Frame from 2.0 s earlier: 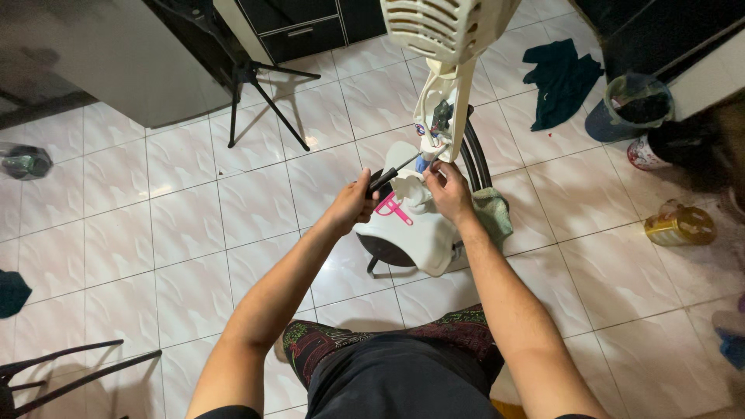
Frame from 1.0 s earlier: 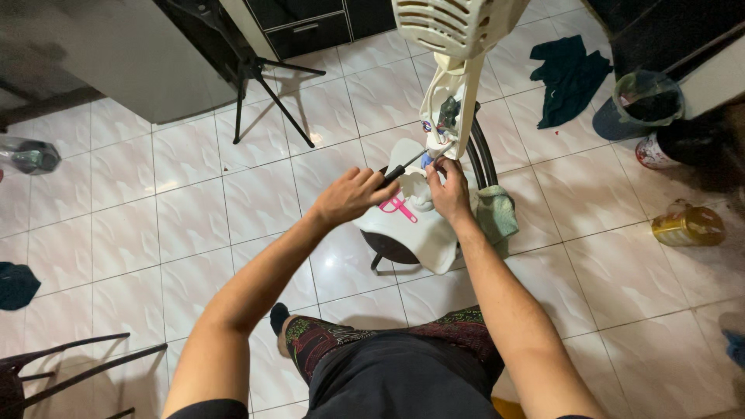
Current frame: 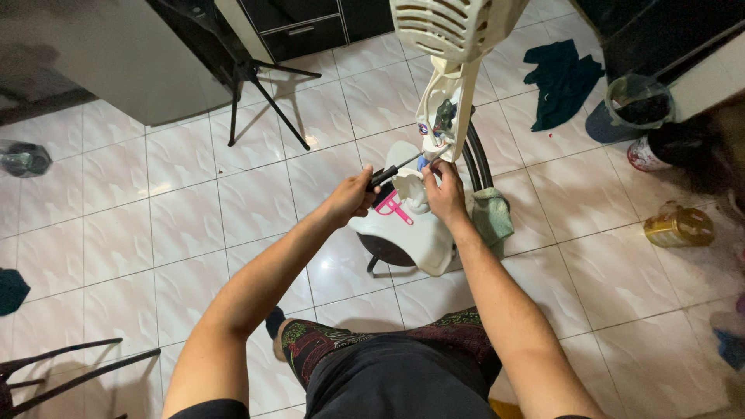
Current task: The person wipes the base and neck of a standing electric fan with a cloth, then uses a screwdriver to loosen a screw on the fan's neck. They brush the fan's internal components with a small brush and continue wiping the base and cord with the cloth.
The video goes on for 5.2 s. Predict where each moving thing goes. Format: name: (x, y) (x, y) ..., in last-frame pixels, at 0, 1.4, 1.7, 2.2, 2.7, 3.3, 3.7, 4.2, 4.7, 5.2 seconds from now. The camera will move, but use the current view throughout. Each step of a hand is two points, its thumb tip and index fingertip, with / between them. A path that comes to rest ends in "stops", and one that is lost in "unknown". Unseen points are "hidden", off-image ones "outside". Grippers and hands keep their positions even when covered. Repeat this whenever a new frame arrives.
black-handled screwdriver: (388, 173) (391, 176) (391, 172) (387, 171) (364, 182) (346, 216) (333, 230) (331, 226) (327, 223) (319, 219)
small screw with white clip: hidden hidden hidden hidden hidden (420, 226) (386, 224) (404, 218) (384, 198) (356, 170)
left hand: (373, 165)/(372, 182) (384, 185)/(371, 183) (376, 178)/(367, 182) (381, 179)/(368, 172) (347, 179)/(349, 183) (340, 230)/(347, 220) (329, 241)/(335, 232) (330, 238)/(333, 228) (324, 236)/(327, 226) (317, 233)/(321, 222)
right hand: (425, 170)/(428, 168) (426, 171)/(429, 170) (426, 171)/(429, 169) (425, 170)/(431, 167) (446, 221)/(444, 226) (416, 230)/(420, 219) (394, 225)/(397, 217) (400, 220)/(403, 214) (400, 222)/(396, 218) (378, 198)/(377, 195)

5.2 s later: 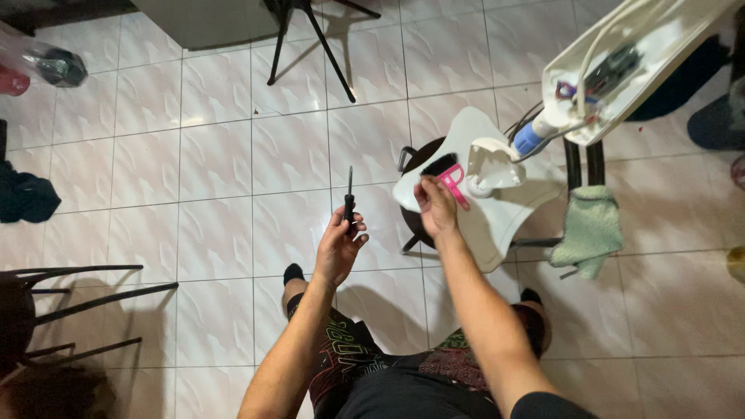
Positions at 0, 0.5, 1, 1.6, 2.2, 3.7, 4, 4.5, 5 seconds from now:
black-handled screwdriver: (349, 201) (143, 207) outside outside outside outside outside outside outside
small screw with white clip: (413, 147) (370, 78) (124, 107) outside outside hidden hidden hidden hidden
left hand: (345, 221)/(352, 206) (227, 214)/(230, 190) outside outside outside outside outside (109, 375)/(114, 358) (244, 359)/(248, 340)
right hand: (427, 181)/(426, 176) (376, 84)/(374, 71) (121, 113)/(127, 98) outside outside (45, 356)/(54, 356) (69, 362)/(75, 363) (262, 343)/(261, 341) (275, 373)/(286, 345)

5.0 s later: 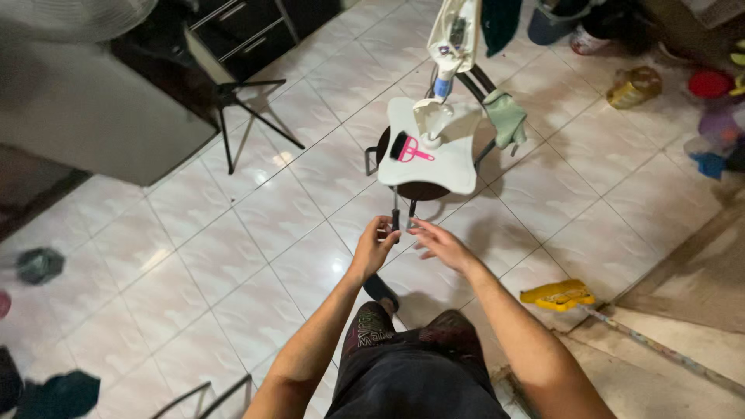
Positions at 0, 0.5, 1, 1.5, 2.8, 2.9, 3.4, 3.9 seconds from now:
black-handled screwdriver: (395, 218) (477, 142) (473, 106) stops
small pink brush with black bristles: (409, 149) (409, 149) (413, 136) (386, 150) (463, 39) (464, 67) (413, 60) (425, 47)
left hand: (398, 234)/(393, 224) (425, 157)/(421, 149) (426, 116)/(403, 105) (404, 128)/(395, 130) outside (436, 18)/(439, 17) (439, 22)/(433, 16) outside
right hand: (421, 236)/(415, 223) (468, 151)/(469, 156) (464, 114)/(471, 116) (470, 112)/(472, 113) (502, 11)/outside (504, 40)/(508, 26) (467, 74)/(466, 73) (506, 32)/outside

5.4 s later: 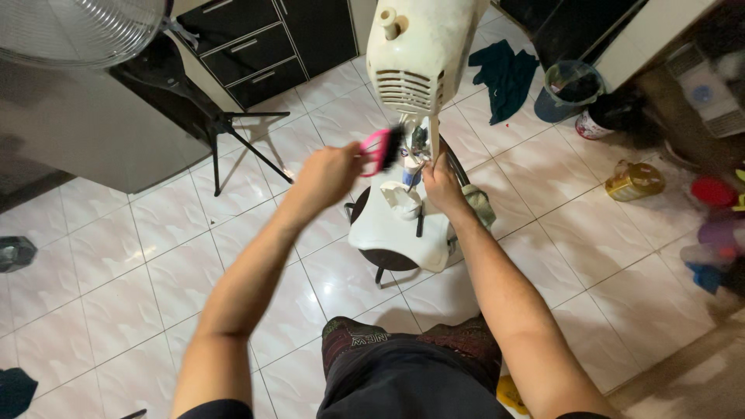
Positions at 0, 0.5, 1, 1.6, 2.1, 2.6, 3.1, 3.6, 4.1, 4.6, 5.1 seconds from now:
small pink brush with black bristles: (378, 151) (415, 134) (408, 159) (395, 219) (436, 158) (402, 159) (402, 263) (387, 160) (378, 164) (357, 154) (363, 163)
left hand: (363, 162)/(359, 159) (411, 137)/(399, 144) (389, 160)/(386, 168) (365, 215)/(371, 217) (409, 162)/(404, 164) (370, 167)/(372, 163) (369, 255)/(377, 250) (369, 171)/(366, 172) (362, 174)/(363, 177) (345, 168)/(346, 179) (350, 173)/(355, 178)

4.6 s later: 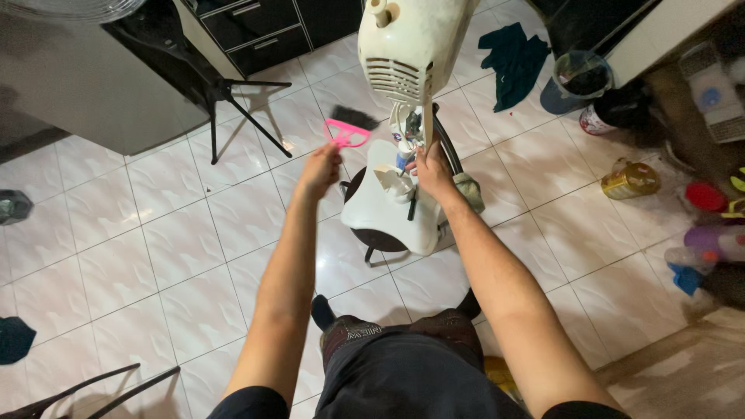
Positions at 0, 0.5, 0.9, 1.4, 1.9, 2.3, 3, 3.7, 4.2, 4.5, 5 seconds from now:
small pink brush with black bristles: (348, 130) (354, 140) (355, 181) (347, 201) (375, 189) (370, 197) stops
light green cloth: (469, 191) (469, 191) (469, 191) (460, 187) (470, 188) (394, 193) (395, 111) (316, 137) (386, 131) (358, 190) (395, 122)
cream standing electric fan: (413, 123) (413, 125) (412, 127) (413, 106) (413, 106) (413, 106) (417, 115) (416, 123) (414, 123) stops
left hand: (338, 144)/(337, 156) (342, 151)/(347, 156) (337, 185)/(340, 190) (346, 211)/(344, 216) (376, 210)/(372, 205) (389, 194)/(390, 185) (397, 137)/(411, 115) (332, 143)/(334, 139) (398, 173)/(408, 148) (346, 177)/(355, 169) (391, 93)/(410, 93)
right hand: (420, 147)/(423, 131) (419, 148)/(425, 129) (415, 155)/(423, 132) (455, 200)/(470, 174) (485, 191)/(483, 178) (409, 182)/(407, 176) (422, 165)/(438, 130) (448, 168)/(460, 144) (427, 165)/(428, 138) (438, 169)/(443, 138) (421, 130)/(428, 108)

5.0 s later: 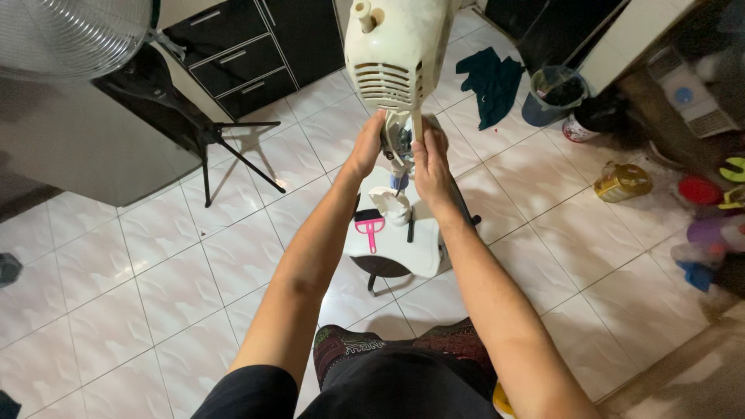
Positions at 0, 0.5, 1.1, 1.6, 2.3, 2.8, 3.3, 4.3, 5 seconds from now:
light green cloth: (388, 137) (365, 120) (444, 128) (452, 139) (455, 132) (426, 185) (420, 177) (382, 139) (390, 130)
cream standing electric fan: (403, 135) (396, 117) (394, 120) (402, 123) (396, 130) (396, 129) (393, 132) (408, 118) (398, 113)
left hand: (381, 109)/(400, 108) (353, 131)/(371, 130) (372, 144)/(368, 123) (380, 140)/(385, 120) (375, 144)/(385, 126) (373, 144)/(381, 124) (374, 143)/(371, 119) (394, 163)/(396, 151) (413, 126)/(412, 130)
right hand: (415, 142)/(420, 120) (422, 114)/(416, 102) (430, 135)/(444, 121) (461, 139)/(455, 119) (460, 123)/(454, 120) (431, 149)/(420, 147) (429, 167)/(424, 158) (420, 102)/(409, 91) (417, 118)/(409, 115)

